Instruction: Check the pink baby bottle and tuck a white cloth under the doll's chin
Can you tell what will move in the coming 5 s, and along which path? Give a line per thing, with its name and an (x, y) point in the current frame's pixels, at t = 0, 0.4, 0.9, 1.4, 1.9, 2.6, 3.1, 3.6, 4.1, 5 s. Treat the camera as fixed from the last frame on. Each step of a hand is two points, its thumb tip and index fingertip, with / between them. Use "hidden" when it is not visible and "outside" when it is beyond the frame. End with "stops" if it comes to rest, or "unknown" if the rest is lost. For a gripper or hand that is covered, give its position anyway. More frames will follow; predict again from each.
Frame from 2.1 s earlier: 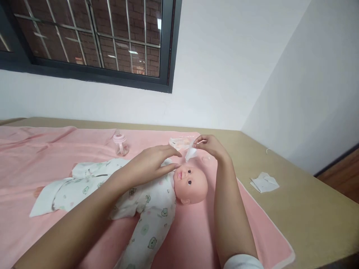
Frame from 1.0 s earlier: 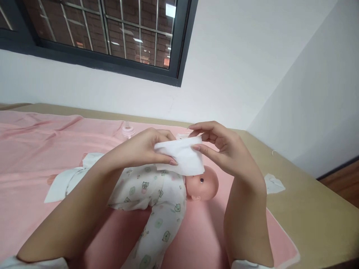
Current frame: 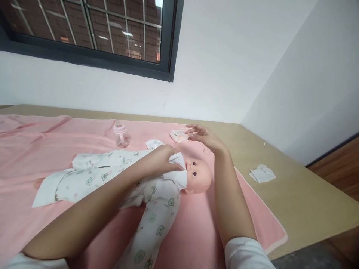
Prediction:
white cloth: (177, 169) (178, 170) (178, 169) (178, 166) (178, 163) (179, 160) (179, 159) (180, 168) (180, 166) (178, 160)
left hand: (185, 167)/(172, 165) (184, 169)/(171, 167) (182, 168)/(168, 163) (179, 165)/(168, 162) (177, 161)/(169, 161) (172, 158)/(183, 161) (170, 157)/(183, 159) (175, 167)/(186, 169) (176, 164)/(185, 166) (175, 158)/(180, 160)
right hand: (189, 135)/(186, 127) (186, 145)/(185, 142) (190, 143)/(188, 141) stops

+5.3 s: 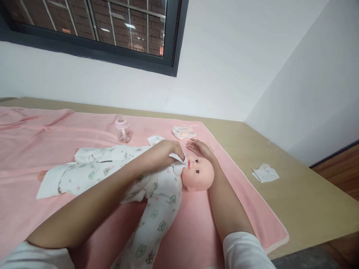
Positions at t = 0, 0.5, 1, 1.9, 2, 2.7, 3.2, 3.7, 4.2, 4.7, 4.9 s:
white cloth: (179, 162) (180, 166) (180, 164) (180, 158) (180, 157) (181, 158) (183, 165) (184, 165) (182, 160) (179, 149) (172, 139)
left hand: (179, 162)/(182, 164) (182, 166)/(185, 168) (181, 164)/(183, 165) (177, 156)/(183, 157) (177, 155)/(182, 158) (178, 155)/(183, 160) (180, 163)/(183, 168) (178, 162)/(182, 166) (178, 159)/(180, 164) (175, 146)/(180, 148) (170, 143)/(179, 144)
right hand: (193, 140)/(191, 139) (192, 139)/(191, 139) (192, 139)/(191, 139) (193, 140)/(191, 139) (192, 140)/(191, 139) (192, 140)/(191, 139) (192, 140)/(191, 139) (192, 140)/(191, 139) (193, 140)/(191, 139) (192, 140)/(190, 139) (195, 134)/(194, 131)

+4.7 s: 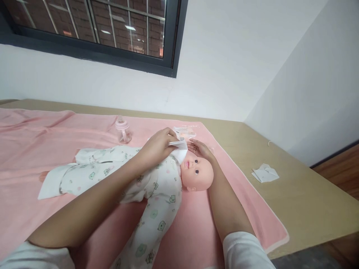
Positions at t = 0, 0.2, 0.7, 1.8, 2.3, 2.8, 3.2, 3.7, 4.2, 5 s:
white cloth: (179, 149) (171, 140) (170, 138) (202, 145) (184, 125) (184, 130) stops
pink baby bottle: (123, 131) (123, 131) (123, 131) (123, 131) (120, 129) (121, 129) (121, 131) (124, 129) (147, 124) (168, 140)
clear bottle cap: (211, 148) (211, 148) (211, 148) (211, 148) (211, 148) (210, 146) (209, 146) (209, 148) (215, 141) (180, 125)
left hand: (175, 146)/(179, 148) (170, 143)/(178, 144) (165, 140)/(172, 142) unknown
right hand: (192, 140)/(190, 139) (195, 134)/(194, 132) (172, 146)/(173, 139) (204, 134)/(198, 135) (191, 130)/(188, 121) (202, 131)/(200, 126) (209, 144)/(212, 139) (207, 151)/(215, 142) (208, 140)/(216, 135) (177, 135)/(186, 113)

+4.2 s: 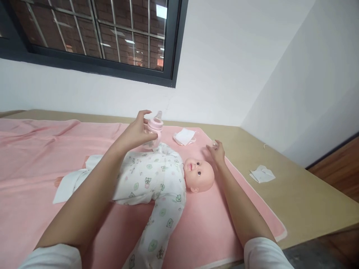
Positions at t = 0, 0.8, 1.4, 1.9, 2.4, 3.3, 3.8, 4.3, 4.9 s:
pink baby bottle: (154, 132) (174, 145) (179, 143) (210, 134) (211, 145) stops
clear bottle cap: (214, 146) (187, 133) (192, 131) (219, 126) (215, 138) stops
left hand: (155, 136)/(150, 113) (176, 152)/(174, 118) (181, 149)/(180, 117) (205, 193)/(220, 167) (192, 256)/(213, 245) (188, 266)/(214, 245) (186, 265)/(213, 248) (191, 262)/(215, 246) (188, 264)/(213, 247)
right hand: (207, 145)/(214, 139) (182, 141)/(189, 121) (177, 146)/(196, 118) (206, 132)/(221, 120) (207, 144)/(215, 134) (207, 148)/(216, 134) (207, 148)/(219, 134) (207, 148)/(220, 135) (206, 148)/(223, 136)

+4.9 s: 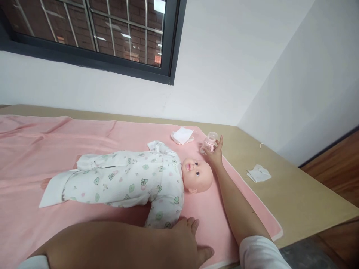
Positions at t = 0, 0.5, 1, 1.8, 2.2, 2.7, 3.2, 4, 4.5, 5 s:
left hand: (185, 266)/(211, 248) (184, 265)/(210, 247) (190, 261)/(210, 247) (188, 260)/(209, 245) (189, 258)/(209, 246) (194, 256)/(211, 246) (189, 260)/(210, 245) (187, 264)/(210, 246) (190, 263)/(210, 246) (189, 266)/(211, 248)
right hand: (204, 147)/(222, 135) (219, 148)/(217, 145) (214, 154)/(210, 152) stops

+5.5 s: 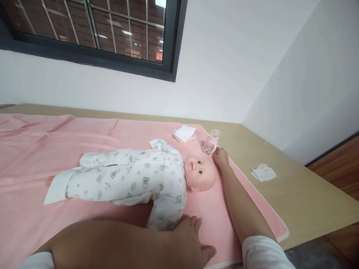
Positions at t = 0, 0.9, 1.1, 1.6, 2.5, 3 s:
pink baby bottle: (211, 143) (211, 142) (211, 142) (205, 132) (174, 144) (171, 148)
clear bottle cap: (215, 134) (215, 135) (215, 135) (215, 125) (190, 137) (188, 143)
left hand: (191, 260)/(214, 246) (193, 260)/(214, 245) (194, 261)/(213, 246) (206, 221)/(220, 223) (171, 150)/(180, 133) (166, 153)/(179, 141)

